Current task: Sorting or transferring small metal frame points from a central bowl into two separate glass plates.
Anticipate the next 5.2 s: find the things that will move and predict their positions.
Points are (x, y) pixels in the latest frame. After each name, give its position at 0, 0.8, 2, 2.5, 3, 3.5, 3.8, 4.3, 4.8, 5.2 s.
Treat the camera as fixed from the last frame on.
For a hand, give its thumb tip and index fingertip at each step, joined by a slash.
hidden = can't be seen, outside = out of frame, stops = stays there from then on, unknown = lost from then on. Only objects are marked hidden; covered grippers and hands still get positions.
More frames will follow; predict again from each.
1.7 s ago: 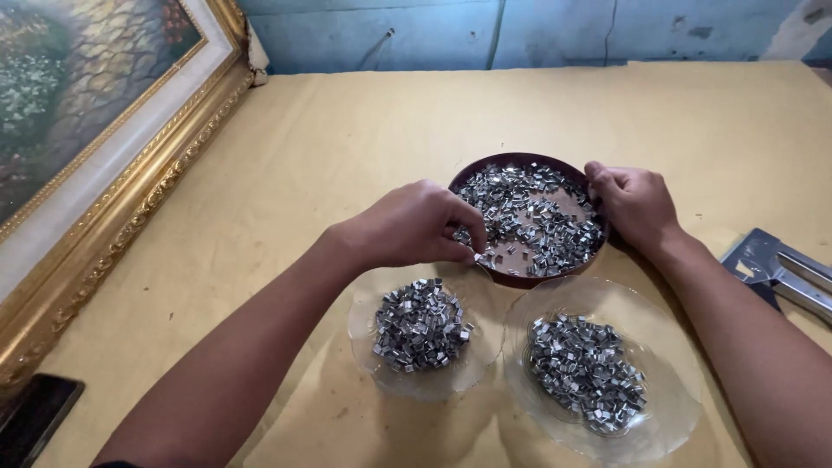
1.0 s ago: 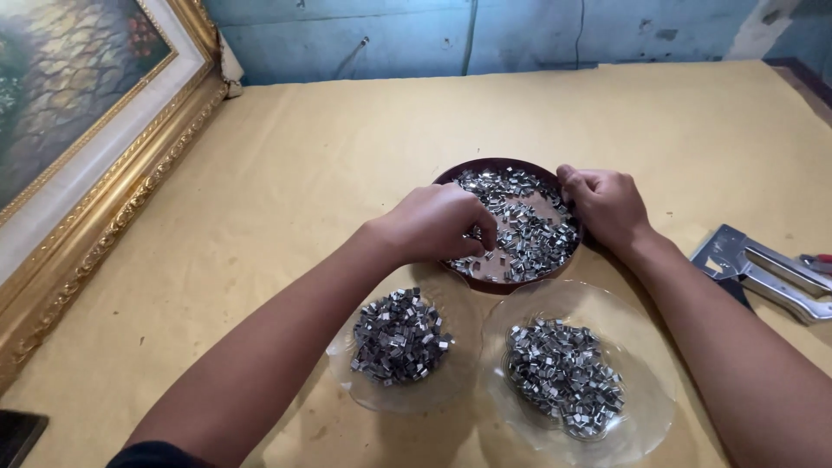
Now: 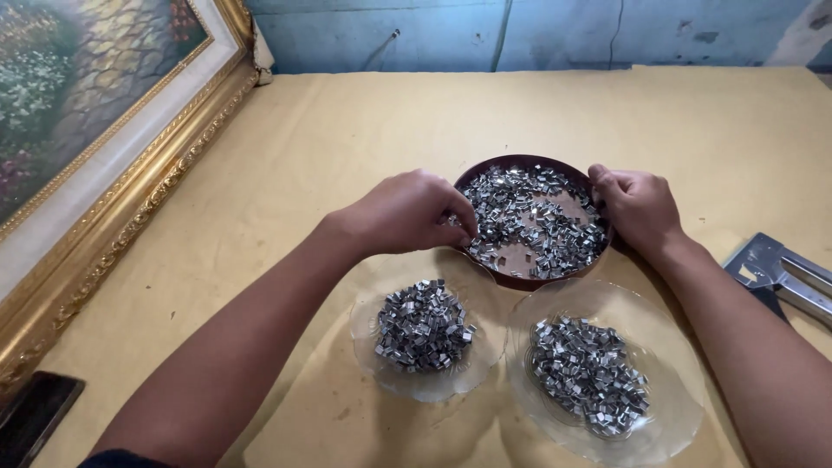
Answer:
left hand: (461, 238)/(472, 240) (501, 241)/(503, 239) (494, 247)/(496, 238) (504, 242)/(488, 235) (457, 242)/(453, 243) (510, 229)/(515, 224) (551, 244)/(553, 240) (529, 230)/(535, 229) (530, 244)/(543, 242) (532, 247)/(544, 245)

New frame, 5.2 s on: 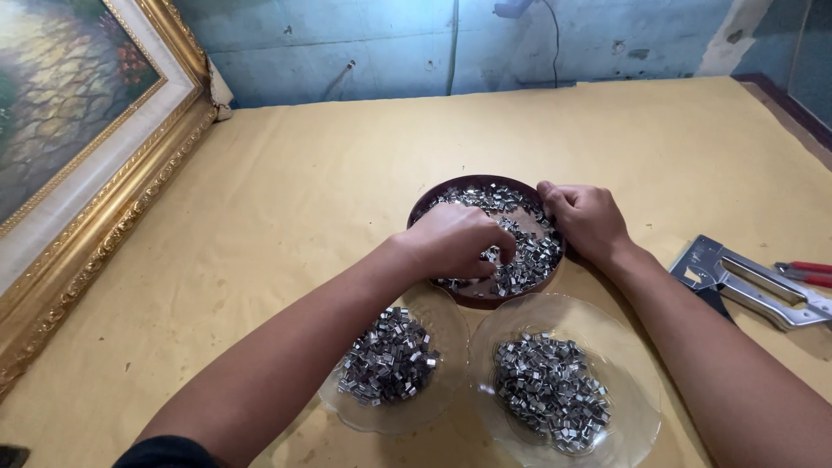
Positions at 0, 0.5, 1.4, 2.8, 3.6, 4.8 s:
left hand: (490, 266)/(502, 262) (478, 255)/(485, 255) (400, 297)/(408, 300) (414, 280)/(421, 275) (487, 266)/(497, 261) (458, 254)/(465, 247)

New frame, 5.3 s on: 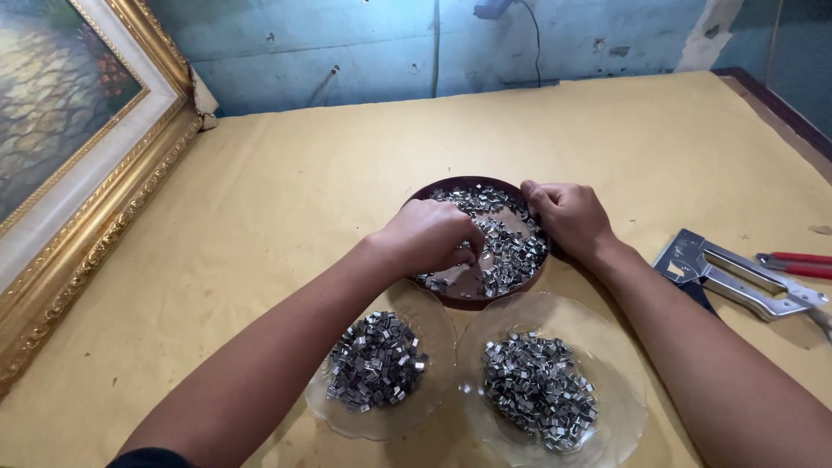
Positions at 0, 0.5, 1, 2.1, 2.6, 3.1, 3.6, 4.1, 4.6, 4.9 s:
left hand: (471, 259)/(476, 255) (387, 293)/(400, 287) (451, 257)/(459, 253) (399, 295)/(401, 288) (446, 254)/(451, 252) (475, 247)/(479, 246) (463, 241)/(464, 234) (389, 279)/(401, 281) (445, 276)/(450, 275) (446, 266)/(453, 263)

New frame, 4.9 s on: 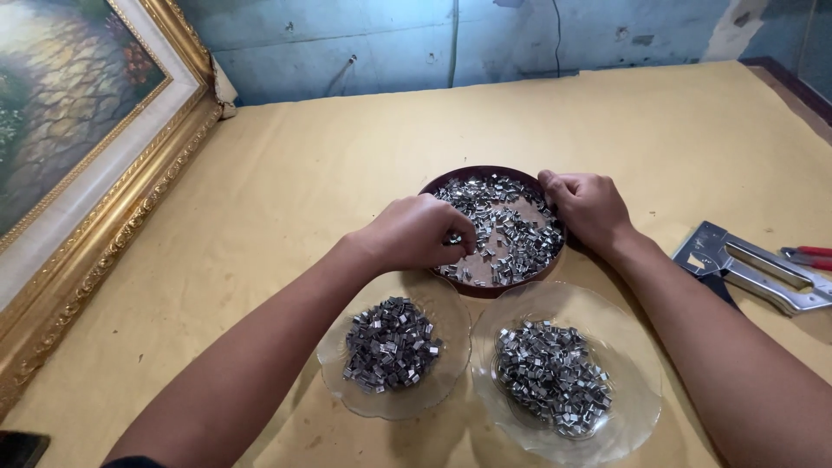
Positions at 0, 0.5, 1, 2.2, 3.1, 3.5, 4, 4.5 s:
left hand: (464, 255)/(471, 252) (465, 255)/(470, 254) (467, 263)/(471, 258) (468, 263)/(470, 261) (461, 259)/(461, 257) (464, 263)/(465, 260) (430, 237)/(444, 237) (451, 266)/(453, 257)

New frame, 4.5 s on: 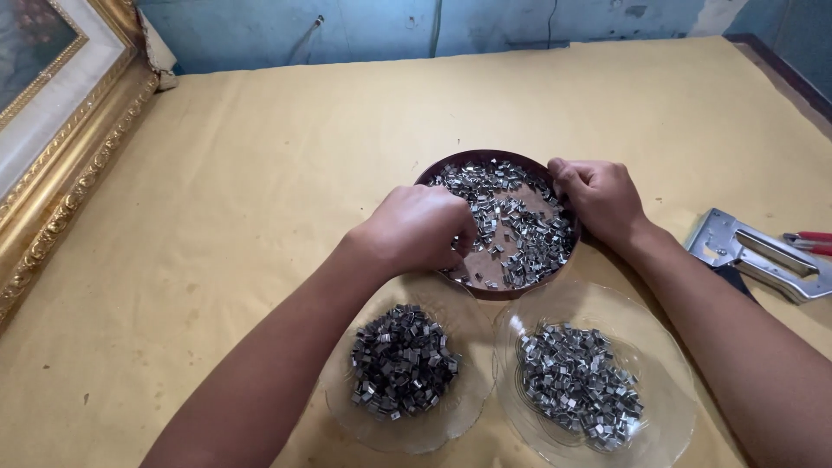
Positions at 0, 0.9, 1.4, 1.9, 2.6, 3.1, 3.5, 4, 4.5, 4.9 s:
left hand: (458, 264)/(461, 254) (453, 246)/(460, 240) (461, 266)/(463, 263) (480, 269)/(478, 263) (489, 261)/(494, 260) (475, 238)/(484, 235) (470, 280)/(476, 276) (481, 275)/(486, 271) (477, 269)/(481, 264) (448, 285)/(456, 285)

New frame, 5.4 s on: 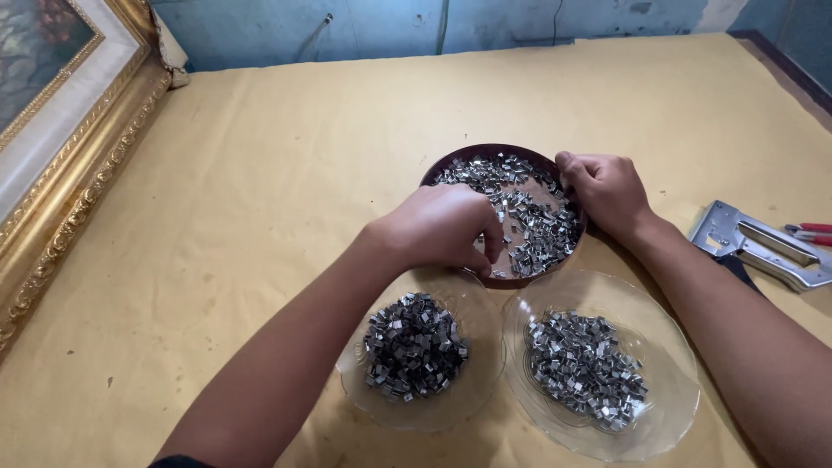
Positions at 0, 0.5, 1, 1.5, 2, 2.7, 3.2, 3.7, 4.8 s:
left hand: (489, 271)/(493, 260) (490, 252)/(497, 250) (488, 246)/(490, 241) (449, 240)/(465, 238) (474, 247)/(474, 239) (493, 239)/(493, 235) (492, 262)/(479, 253) (463, 253)/(469, 253) (487, 237)/(485, 236)

